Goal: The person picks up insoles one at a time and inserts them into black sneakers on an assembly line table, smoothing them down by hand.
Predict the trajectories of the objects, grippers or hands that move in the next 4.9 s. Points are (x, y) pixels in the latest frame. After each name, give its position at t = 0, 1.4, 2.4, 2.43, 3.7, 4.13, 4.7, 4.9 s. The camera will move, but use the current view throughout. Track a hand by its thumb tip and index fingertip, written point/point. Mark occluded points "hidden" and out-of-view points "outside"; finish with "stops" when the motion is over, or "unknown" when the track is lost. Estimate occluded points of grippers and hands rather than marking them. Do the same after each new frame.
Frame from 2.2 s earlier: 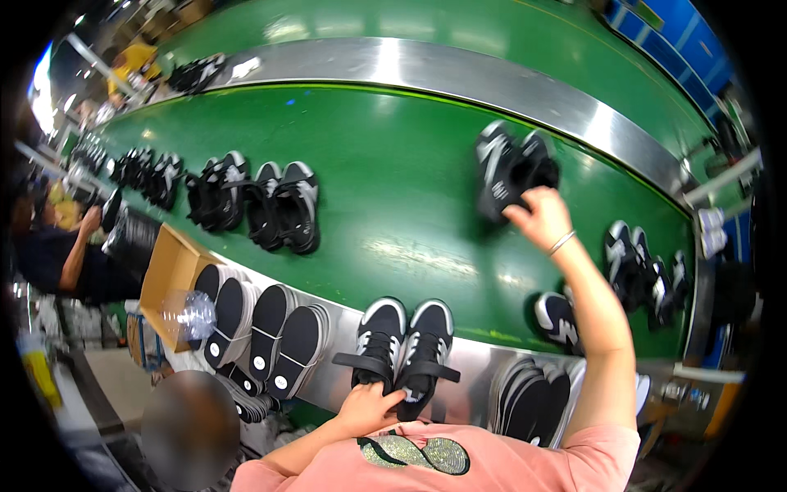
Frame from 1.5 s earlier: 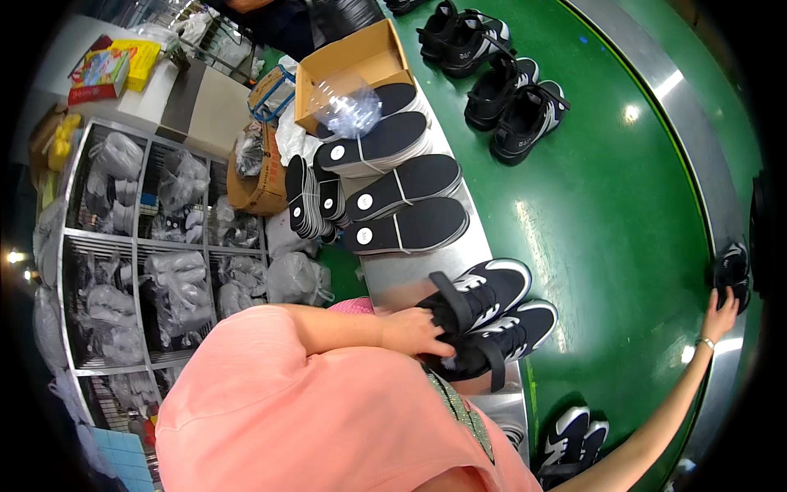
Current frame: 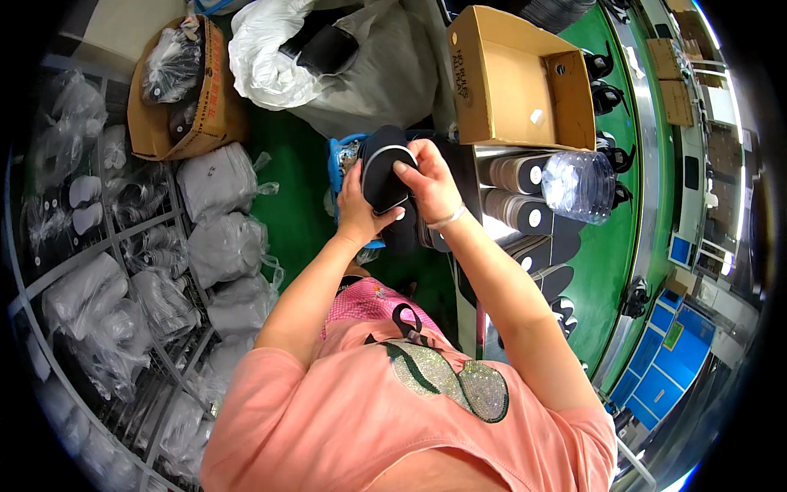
black sneaker with strap: (562, 307) (562, 307) (562, 307) (562, 307) (555, 321) (540, 323) stops
black insole: (387, 172) (445, 207) (597, 386) (591, 391) (540, 354) (538, 345) (519, 331) hidden
black insole: hidden (387, 180) (567, 347) (567, 351) hidden hidden hidden hidden
left hand: (399, 209)/(372, 165) (429, 201)/(425, 152) (560, 352)/(565, 348) (561, 354)/(566, 350) (551, 342)/(555, 334) (561, 326)/(557, 325) stops
right hand: (396, 166)/(407, 157) (454, 182)/(461, 174) (587, 396)/(592, 394) (582, 403)/(586, 401) (525, 381)/(525, 377) (524, 360)/(526, 363) (519, 339)/(521, 334) (512, 342)/(511, 334)

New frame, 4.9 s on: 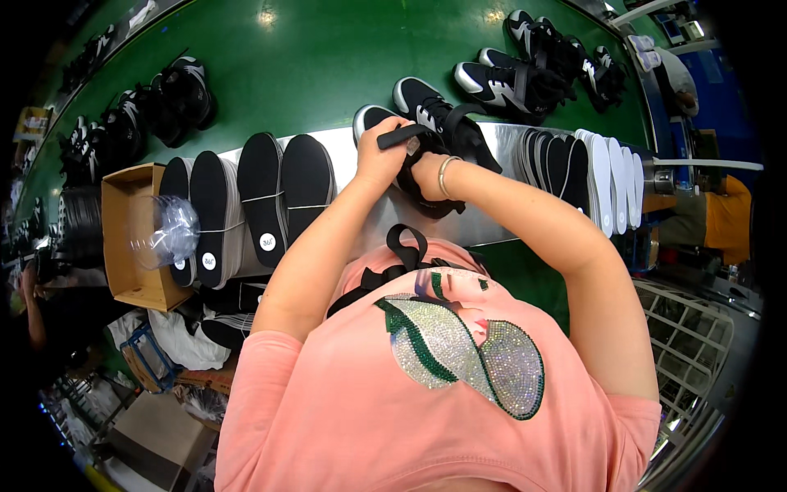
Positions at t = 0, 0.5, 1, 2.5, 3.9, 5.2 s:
black sneaker with strap: (401, 157) (401, 157) (405, 162) (383, 156) stops
black sneaker with strap: (446, 125) (446, 125) (446, 125) (467, 149) (458, 164) (462, 171)
black insole: hidden hidden hidden (574, 170) (475, 177) hidden
left hand: (405, 132)/(409, 127) (414, 127)/(412, 128) (417, 123)/(414, 130) (465, 174)/(470, 116) (469, 146)/(460, 144) (472, 149)/(466, 150)
right hand: (431, 194)/(425, 187) (444, 205)/(438, 197) (413, 154)/(411, 161) (557, 176)/(577, 184) (485, 204)/(485, 202) (479, 167)/(474, 176)

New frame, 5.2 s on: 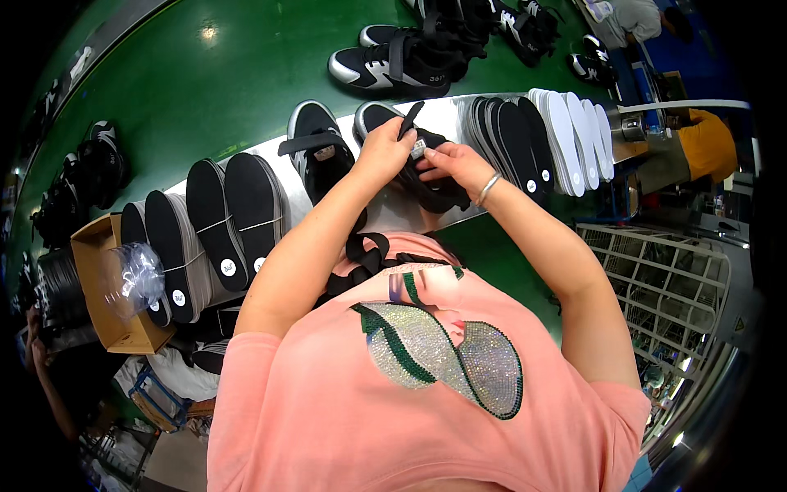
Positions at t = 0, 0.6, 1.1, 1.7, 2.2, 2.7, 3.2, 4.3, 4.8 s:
black sneaker with strap: (322, 157) (322, 157) (322, 157) (322, 157) (292, 143) (181, 85) (172, 105) stops
black sneaker with strap: (408, 157) (408, 157) (385, 152) (388, 157) (360, 136) (230, 64) (209, 80) stops
black sneaker with strap: (389, 71) (389, 71) (389, 71) (389, 71) (389, 71) (351, 100) (363, 115) (374, 143) (380, 146)
black sneaker with strap: (409, 44) (409, 44) (409, 44) (409, 44) (409, 44) (393, 72) (423, 122) (434, 128) (434, 128)
black insole: hidden hidden hidden hidden hidden hidden (522, 137) (467, 133) (523, 130)
left hand: (413, 133)/(408, 134) (414, 133)/(409, 134) (442, 163)/(426, 133) (135, 241)/(112, 236) (318, 148)/(289, 114) (232, 66)/(213, 45) (388, 141)/(358, 110) (376, 91)/(371, 100) (376, 140)/(368, 113)
right hand: (425, 151)/(422, 160) (420, 155)/(423, 165) (451, 164)/(442, 168) (424, 189)/(420, 159) (419, 93)/(419, 64) (401, 100)/(413, 85) (437, 177)/(441, 158) (487, 164)/(495, 157) (513, 141)/(529, 133)

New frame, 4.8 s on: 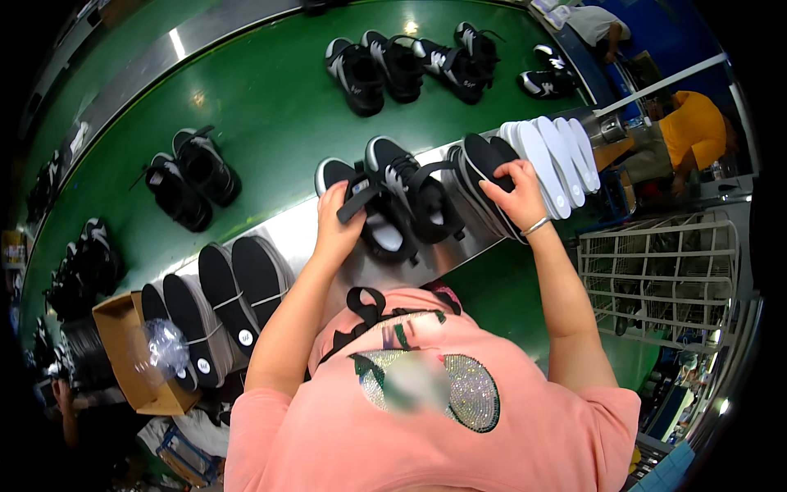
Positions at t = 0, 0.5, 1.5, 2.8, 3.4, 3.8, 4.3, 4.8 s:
thin white string: hidden hidden hidden hidden hidden hidden (250, 387) (292, 392)
left hand: (360, 209)/(349, 185) (356, 220)/(347, 195) (268, 169)/(262, 168) (459, 141)/(443, 127) (462, 189)/(450, 176) (348, 323)/(345, 321) (238, 392)/(221, 388) (235, 374)/(223, 365)
right hand: (485, 186)/(499, 175) (457, 102)/(453, 88) (435, 40)/(428, 35) (524, 177)/(521, 157) (496, 218)/(497, 189) (471, 261)/(456, 252) (266, 375)/(252, 375) (319, 386)/(317, 379)

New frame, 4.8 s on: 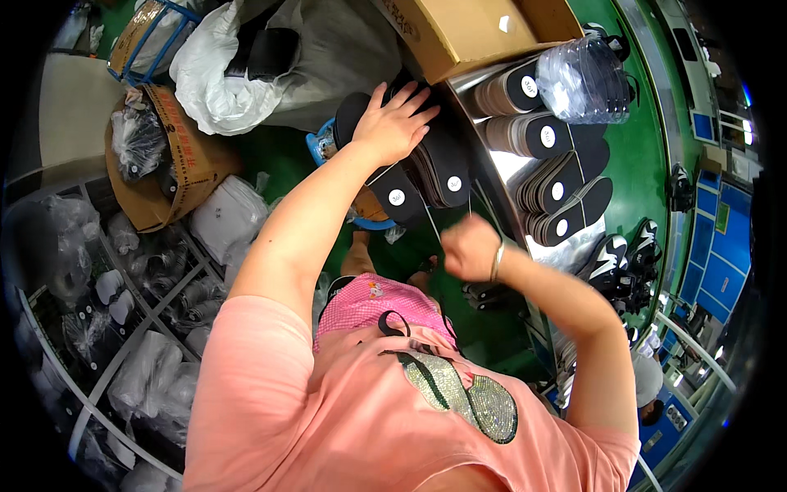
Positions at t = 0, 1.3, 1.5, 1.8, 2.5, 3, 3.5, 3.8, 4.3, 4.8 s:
stack of black insoles: (379, 170) (379, 170) (379, 170) (379, 170) (374, 160) (373, 158) (373, 158) (359, 160) (340, 175) (608, 350)
stack of black insoles: (440, 157) (440, 157) (440, 157) (440, 157) (440, 157) (430, 133) (425, 128) (428, 134) (433, 199) (611, 375)
thin white string: (432, 221) (434, 277) (451, 288) hidden hidden hidden hidden hidden hidden hidden
left hand: (424, 127)/(435, 108) (418, 115)/(428, 94) (412, 116)/(425, 95) (412, 113)/(423, 92) (399, 170)/(332, 149) (392, 166)/(325, 154) (394, 170)/(326, 153) (378, 170)/(313, 152) (363, 180)/(319, 138) (606, 351)/(622, 318)
right hand: (449, 255)/(454, 250) (437, 290)/(442, 286) (458, 296)/(452, 302) (435, 341)/(431, 344) (453, 321)/(449, 314) (431, 189)/(452, 170) (432, 188)/(448, 151) (436, 188)/(455, 149) (429, 256)/(449, 206) (583, 392)/(592, 385)

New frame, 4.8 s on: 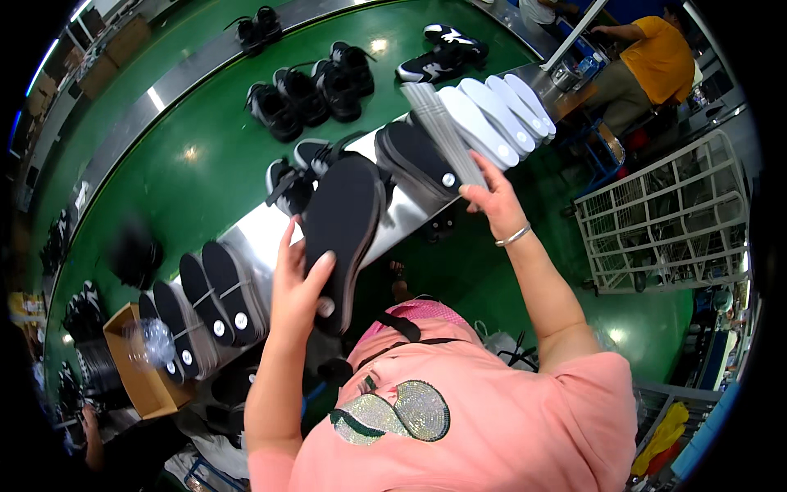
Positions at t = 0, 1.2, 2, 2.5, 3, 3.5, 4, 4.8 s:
black sneaker with strap: (289, 187) (289, 187) (302, 199) (302, 200) (301, 202) (300, 201) (307, 201) (273, 198)
stack of black insoles: (341, 236) (432, 127) stops
stack of black insoles: (443, 133) (490, 114) stops
black insole: hidden (442, 114) (332, 202) (330, 199) (333, 204) (336, 209) (340, 213) hidden
left hand: (328, 259)/(299, 221) (295, 232)/(286, 229) (299, 172)/(296, 175) (301, 174)/(296, 177) (314, 191)/(297, 180) (311, 201)/(300, 181) (305, 179)/(306, 183) (347, 163)/(321, 138)
right hand: (465, 192)/(468, 157) (436, 128)/(455, 107) (367, 212)/(365, 206) (340, 215)/(341, 210) (347, 217)/(344, 211) (346, 219)/(343, 217) (357, 233)/(355, 224) (498, 132)/(516, 123)

